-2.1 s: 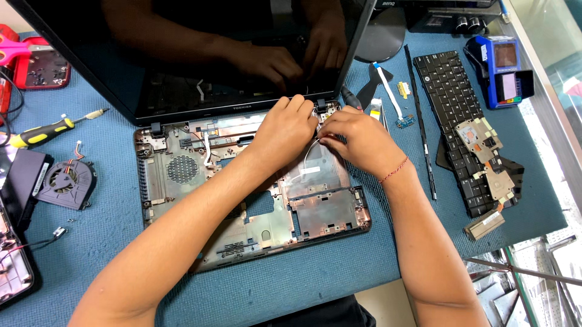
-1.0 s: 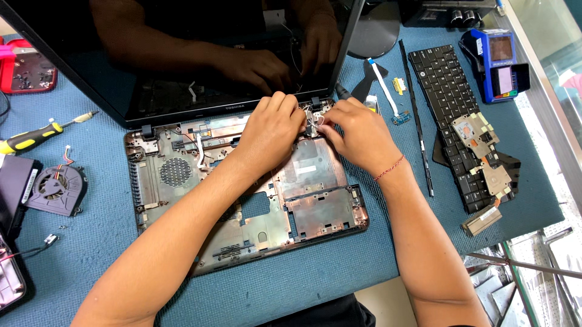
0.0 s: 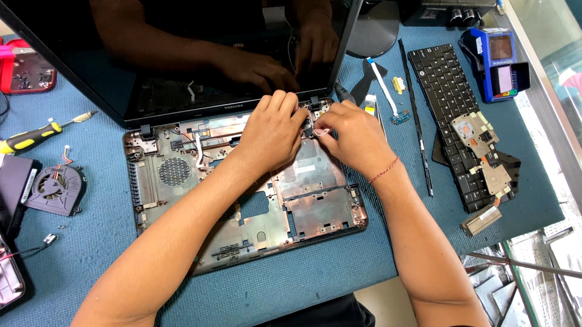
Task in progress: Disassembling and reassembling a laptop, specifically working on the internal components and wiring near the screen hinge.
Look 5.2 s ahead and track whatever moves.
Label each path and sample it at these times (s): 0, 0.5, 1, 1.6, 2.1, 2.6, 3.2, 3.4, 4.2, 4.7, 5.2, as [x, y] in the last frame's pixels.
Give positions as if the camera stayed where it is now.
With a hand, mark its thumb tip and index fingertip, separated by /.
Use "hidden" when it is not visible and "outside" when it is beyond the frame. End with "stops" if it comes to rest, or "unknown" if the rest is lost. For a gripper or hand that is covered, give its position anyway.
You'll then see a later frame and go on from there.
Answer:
thin white antenna wire: [319, 131] [324, 131] [324, 122] [328, 100] [331, 114] [323, 130] [307, 145] [302, 152] [307, 128] [307, 124] [320, 127]
left hand: [301, 130]/[302, 116] [301, 132]/[301, 114] [299, 135]/[297, 106] [304, 120]/[300, 109] [297, 104]/[295, 107] [301, 113]/[294, 116] [299, 122]/[290, 127] [297, 127]/[290, 126] [299, 126]/[296, 115] [298, 127]/[295, 114] [306, 136]/[303, 119]
right hand: [318, 132]/[321, 129] [319, 136]/[321, 135] [320, 126]/[323, 124] [312, 109]/[309, 112] [317, 117]/[313, 110] [316, 123]/[307, 115] [318, 123]/[305, 110] [318, 118]/[303, 105] [306, 134]/[312, 131] [313, 125]/[314, 122] [323, 122]/[332, 120]

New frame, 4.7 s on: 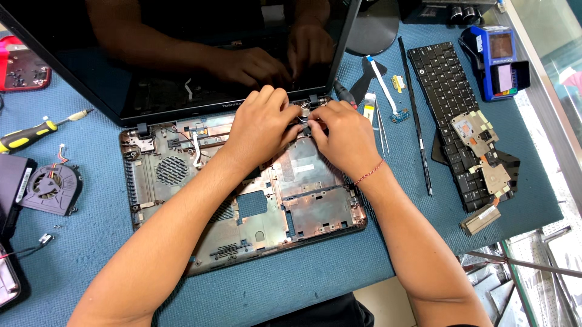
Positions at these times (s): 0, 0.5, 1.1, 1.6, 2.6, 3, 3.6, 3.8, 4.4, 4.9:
thin white antenna wire: [306, 123] [319, 125] [312, 123] [313, 127] [307, 128] [306, 133] [309, 130] [310, 124] stops
left hand: [297, 125]/[295, 112] [306, 134]/[302, 117] [305, 135]/[305, 116] [303, 135]/[302, 111] stops
right hand: [312, 123]/[313, 120] [323, 120]/[331, 119] [321, 127]/[323, 126] [320, 127]/[325, 128] [312, 135]/[312, 130] [314, 143]/[310, 133] [319, 152]/[313, 135] [319, 158]/[313, 136] stops

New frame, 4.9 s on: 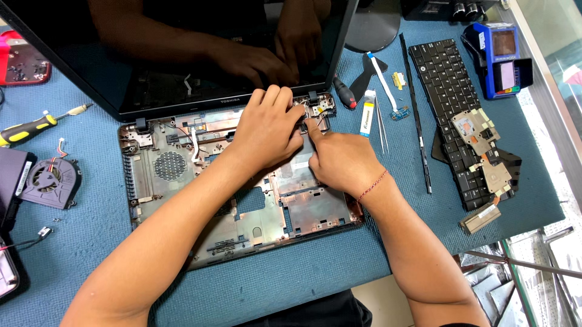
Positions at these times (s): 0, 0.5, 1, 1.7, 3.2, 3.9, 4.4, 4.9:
thin white antenna wire: [306, 118] [307, 118] [310, 127] [307, 127] [306, 139] [309, 137] [306, 135] [302, 130]
left hand: [299, 132]/[297, 114] [300, 132]/[300, 115] [292, 139]/[295, 125] [289, 135]/[289, 119] [292, 116]/[291, 127] [294, 121]/[292, 129] stops
right hand: [315, 155]/[313, 129] [316, 154]/[316, 120] [323, 133]/[320, 129] [309, 133]/[310, 126] [316, 139]/[311, 134] [320, 132]/[310, 126] [327, 135]/[309, 127] [330, 140]/[311, 128]

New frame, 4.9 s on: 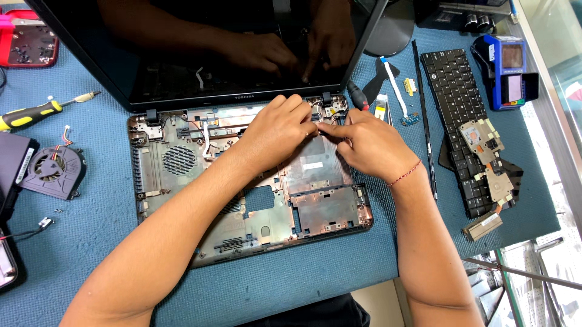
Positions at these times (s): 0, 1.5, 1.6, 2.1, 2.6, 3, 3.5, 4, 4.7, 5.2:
thin white antenna wire: [316, 131] [297, 125] [297, 125] [296, 125] [287, 140] [289, 128] [291, 133] [286, 133] stops
left hand: [311, 125]/[306, 130] [288, 138]/[288, 133] [289, 140]/[289, 133] [288, 136]/[288, 131] [284, 148]/[288, 128] [286, 134]/[283, 130] [286, 138]/[279, 133] [274, 132]/[274, 129] [279, 147]/[277, 141] [278, 136]/[278, 134]
right hand: [343, 142]/[324, 129] [341, 145]/[322, 128] [340, 144]/[322, 126] [323, 144]/[316, 133] [332, 139]/[323, 123] [327, 140]/[321, 124] [308, 142]/[305, 136] [309, 140]/[305, 134] [295, 140]/[298, 136] [295, 137]/[301, 137]

